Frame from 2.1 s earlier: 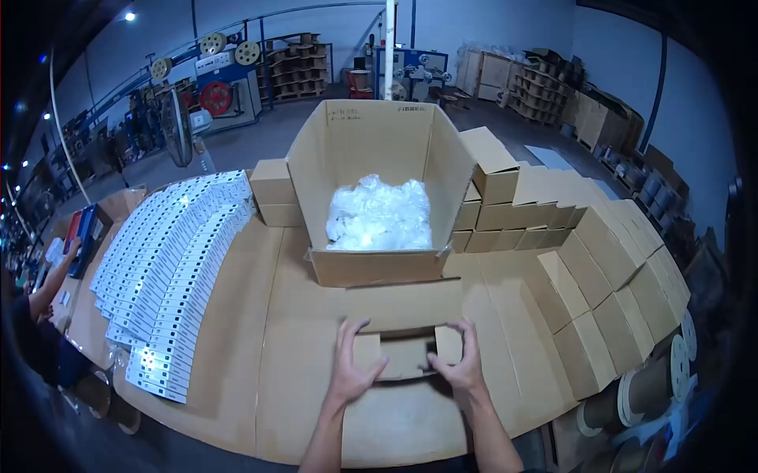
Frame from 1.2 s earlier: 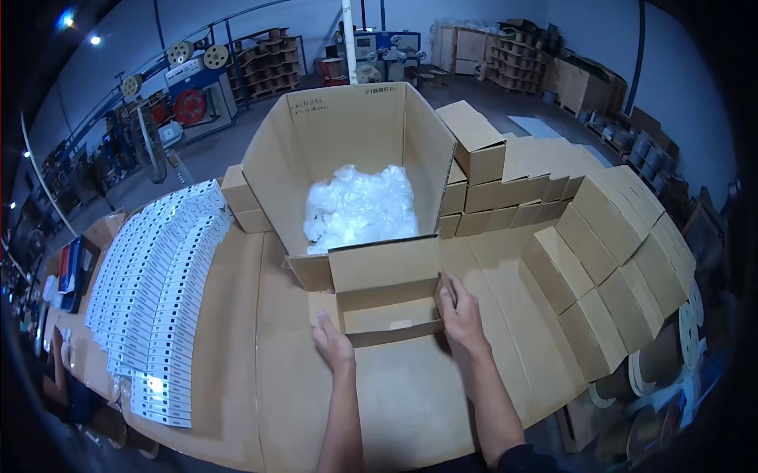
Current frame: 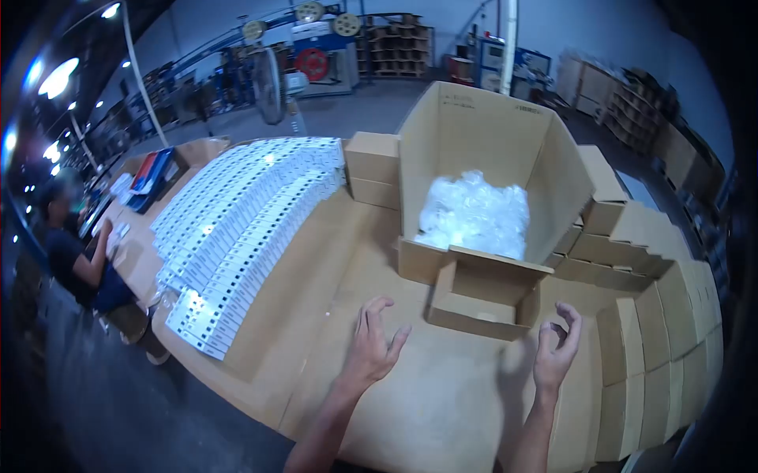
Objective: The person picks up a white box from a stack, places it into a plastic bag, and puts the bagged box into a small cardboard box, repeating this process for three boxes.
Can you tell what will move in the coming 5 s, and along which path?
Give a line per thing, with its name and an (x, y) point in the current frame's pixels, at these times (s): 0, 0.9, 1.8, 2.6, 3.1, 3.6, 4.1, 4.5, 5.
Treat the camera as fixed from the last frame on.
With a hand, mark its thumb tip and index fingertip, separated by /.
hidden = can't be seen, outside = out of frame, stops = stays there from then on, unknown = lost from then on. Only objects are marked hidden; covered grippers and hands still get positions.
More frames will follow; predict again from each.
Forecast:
small white box: hidden (314, 155) (309, 185) (533, 187) (523, 192) (527, 187) (523, 196) (529, 173) (490, 362)
clear plastic bag: hidden hidden hidden hidden (486, 209) (485, 196) (475, 164) (488, 197) (442, 356)
left hand: (407, 329)/(387, 302) (313, 162)/(316, 144) (306, 216)/(302, 202) (482, 246)/(489, 242) (487, 182)/(485, 181) (476, 158)/(469, 165) (459, 132)/(453, 145) (463, 162)/(456, 179) (396, 317)/(409, 335)
right hand: (541, 327)/(556, 307) (343, 176)/(342, 147) (314, 192)/(312, 175) (527, 198)/(518, 195) (509, 206)/(513, 202) (505, 187)/(513, 196) (498, 210)/(514, 200) (523, 175)/(512, 188) (463, 381)/(467, 379)

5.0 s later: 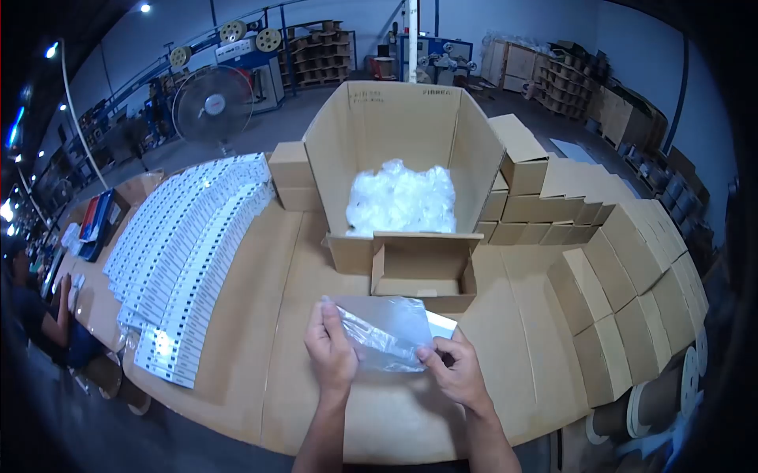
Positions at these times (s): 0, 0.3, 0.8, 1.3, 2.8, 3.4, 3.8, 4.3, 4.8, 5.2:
small white box: (435, 332) (441, 352) (438, 365) (441, 370) (428, 355) (406, 381) (395, 373) (402, 387) (406, 380) (403, 378)
clear plastic bag: (383, 333) (401, 380) (414, 395) (416, 395) (409, 406) (403, 407) (397, 397) (398, 385) (399, 379) (398, 376)
left hand: (328, 303)/(345, 319) (360, 359)/(356, 351) (410, 383)/(408, 367) (410, 382)/(407, 378) (423, 423)/(411, 401) (407, 408)/(404, 391) (369, 385)/(385, 376) (365, 381)/(372, 354) (383, 377)/(390, 366) (373, 368)/(386, 369)
right hand: (412, 355)/(418, 354) (424, 377)/(428, 372) (422, 387)/(429, 380) (424, 392)/(430, 385) (441, 365)/(465, 343) (412, 369)/(420, 356) (423, 380)/(426, 364) (433, 379)/(434, 370) (415, 383)/(414, 371) (417, 391)/(417, 375)

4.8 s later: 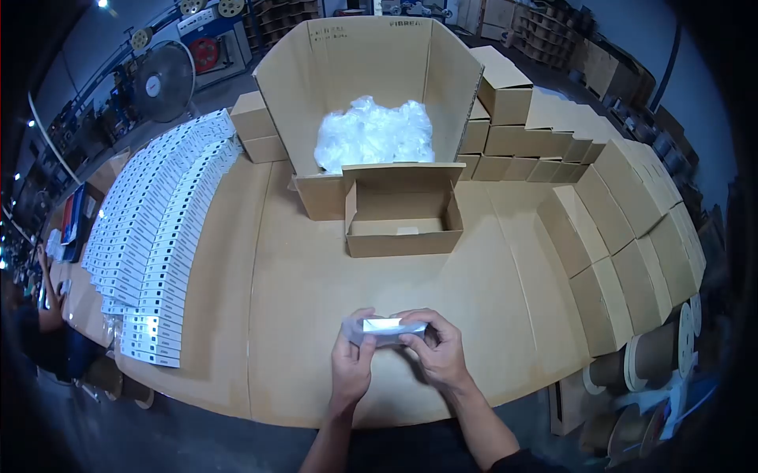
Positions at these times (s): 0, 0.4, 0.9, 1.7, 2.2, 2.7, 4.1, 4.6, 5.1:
small white box: (392, 331) (389, 330) (390, 339) (407, 213) (440, 203) (447, 213) stops
clear plastic bag: (384, 331) (383, 328) (377, 334) (403, 207) (439, 198) (446, 210) stops
left hand: (365, 330)/(372, 316) (354, 320)/(369, 320) (363, 333)/(351, 303) (365, 286)/(349, 244) (373, 272)/(351, 231) (373, 274)/(352, 232) (211, 138)/(207, 117) (203, 133)/(206, 126) (198, 146)/(194, 132)
right hand: (402, 334)/(400, 320) (405, 343)/(403, 325) (399, 352)/(398, 331) (427, 242)/(430, 232) (448, 213)/(453, 204) (453, 217)/(457, 217) (242, 143)/(236, 113) (244, 145)/(237, 115) (217, 142)/(227, 120)

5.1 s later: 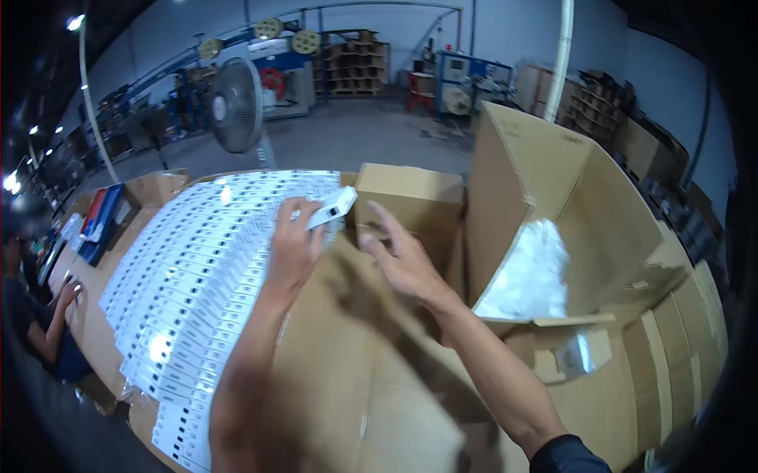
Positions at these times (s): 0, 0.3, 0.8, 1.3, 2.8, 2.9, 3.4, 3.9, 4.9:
small white box: (332, 208) (440, 291) (505, 310) (552, 301) (611, 241) (621, 251) (587, 413) (545, 471) outside
clear plastic bag: hidden hidden hidden hidden (585, 277) (597, 294) (555, 450) outside outside
left hand: (319, 228)/(319, 206) (407, 325)/(432, 313) (484, 353)/(504, 326) (519, 367)/(530, 351) (582, 252)/(571, 252) (588, 286)/(578, 288) (509, 469)/(513, 472) outside outside
right hand: (365, 241)/(373, 206) (452, 308)/(425, 288) (519, 324)/(508, 325) (560, 319)/(555, 316) (606, 249)/(600, 256) (620, 263)/(607, 268) (582, 429)/(573, 434) outside outside

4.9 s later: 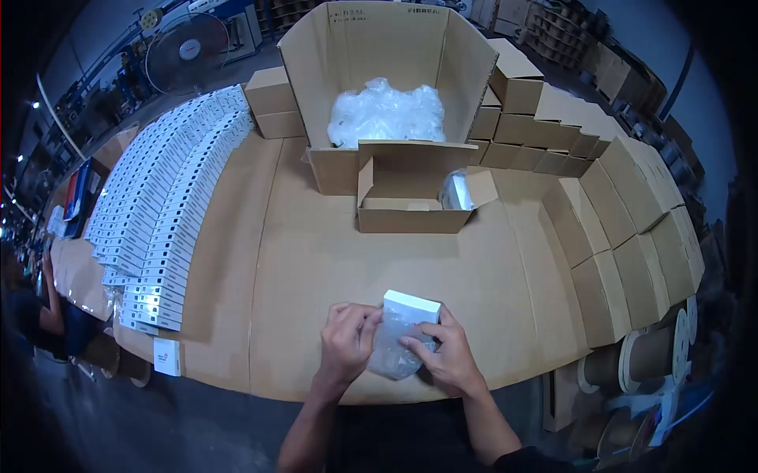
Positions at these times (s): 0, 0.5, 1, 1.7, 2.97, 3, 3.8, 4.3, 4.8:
small white box: (410, 317) (424, 306) (432, 290) (389, 295) (378, 311) (378, 311) (379, 312) (378, 313) (384, 309)
clear plastic bag: (397, 346) (384, 319) (396, 336) (391, 334) (377, 307) (376, 306) (378, 306) (377, 305) (388, 302)
left hand: (376, 315)/(374, 318) (400, 337)/(384, 311) (401, 344)/(387, 321) (397, 339)/(380, 313) (334, 306)/(353, 282) (332, 306)/(352, 282) (361, 311)/(363, 296) (343, 299)/(354, 294) (376, 321)/(376, 302)
right hand: (403, 341)/(410, 328) (408, 331)/(411, 321) (443, 308)/(445, 291) (414, 298)/(396, 294) (409, 312)/(408, 294) (407, 314)/(407, 292) (400, 298)/(398, 292) (387, 329)/(379, 305) (402, 316)/(396, 293)

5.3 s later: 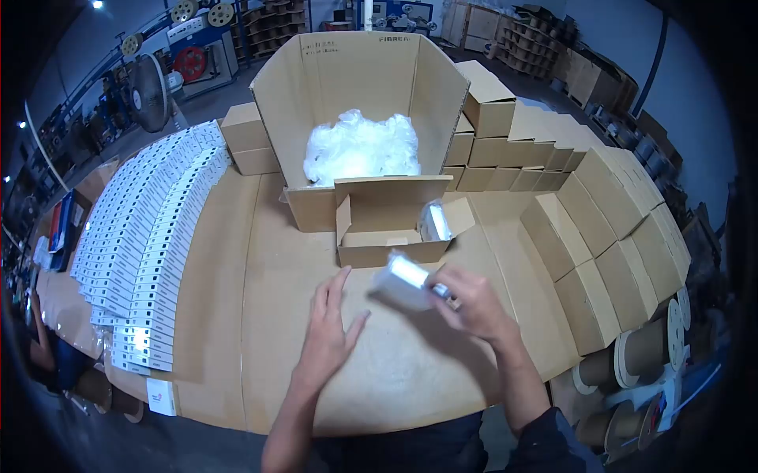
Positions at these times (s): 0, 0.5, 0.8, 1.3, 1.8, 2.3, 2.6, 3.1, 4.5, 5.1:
small white box: (409, 281) (430, 215) (432, 216) (427, 224) stops
clear plastic bag: (404, 280) (429, 213) (431, 214) (426, 222) stops
small white box: (161, 396) (161, 396) (161, 396) (161, 396) (162, 394) (192, 355) (265, 269) (384, 105) (421, 306) (441, 322)
clear plastic bag: hidden hidden hidden hidden hidden hidden hidden (347, 145) (367, 317) (369, 370)
left hand: (365, 316)/(347, 271) (360, 292)/(345, 245) (363, 291)/(348, 244) (220, 392)/(201, 385) (174, 404)/(143, 390) (219, 367)/(167, 351) (227, 294)/(222, 286) (336, 151)/(328, 138) (309, 288)/(293, 252) (379, 379)/(361, 359)
right hand: (432, 297)/(432, 285) (435, 226)/(439, 216) (432, 229)/(436, 224) (323, 298)/(312, 277) (198, 379)/(183, 364) (191, 366)/(169, 335) (278, 284)/(260, 287) (374, 121)/(369, 114) (403, 330)/(401, 334) (455, 340)/(453, 319)

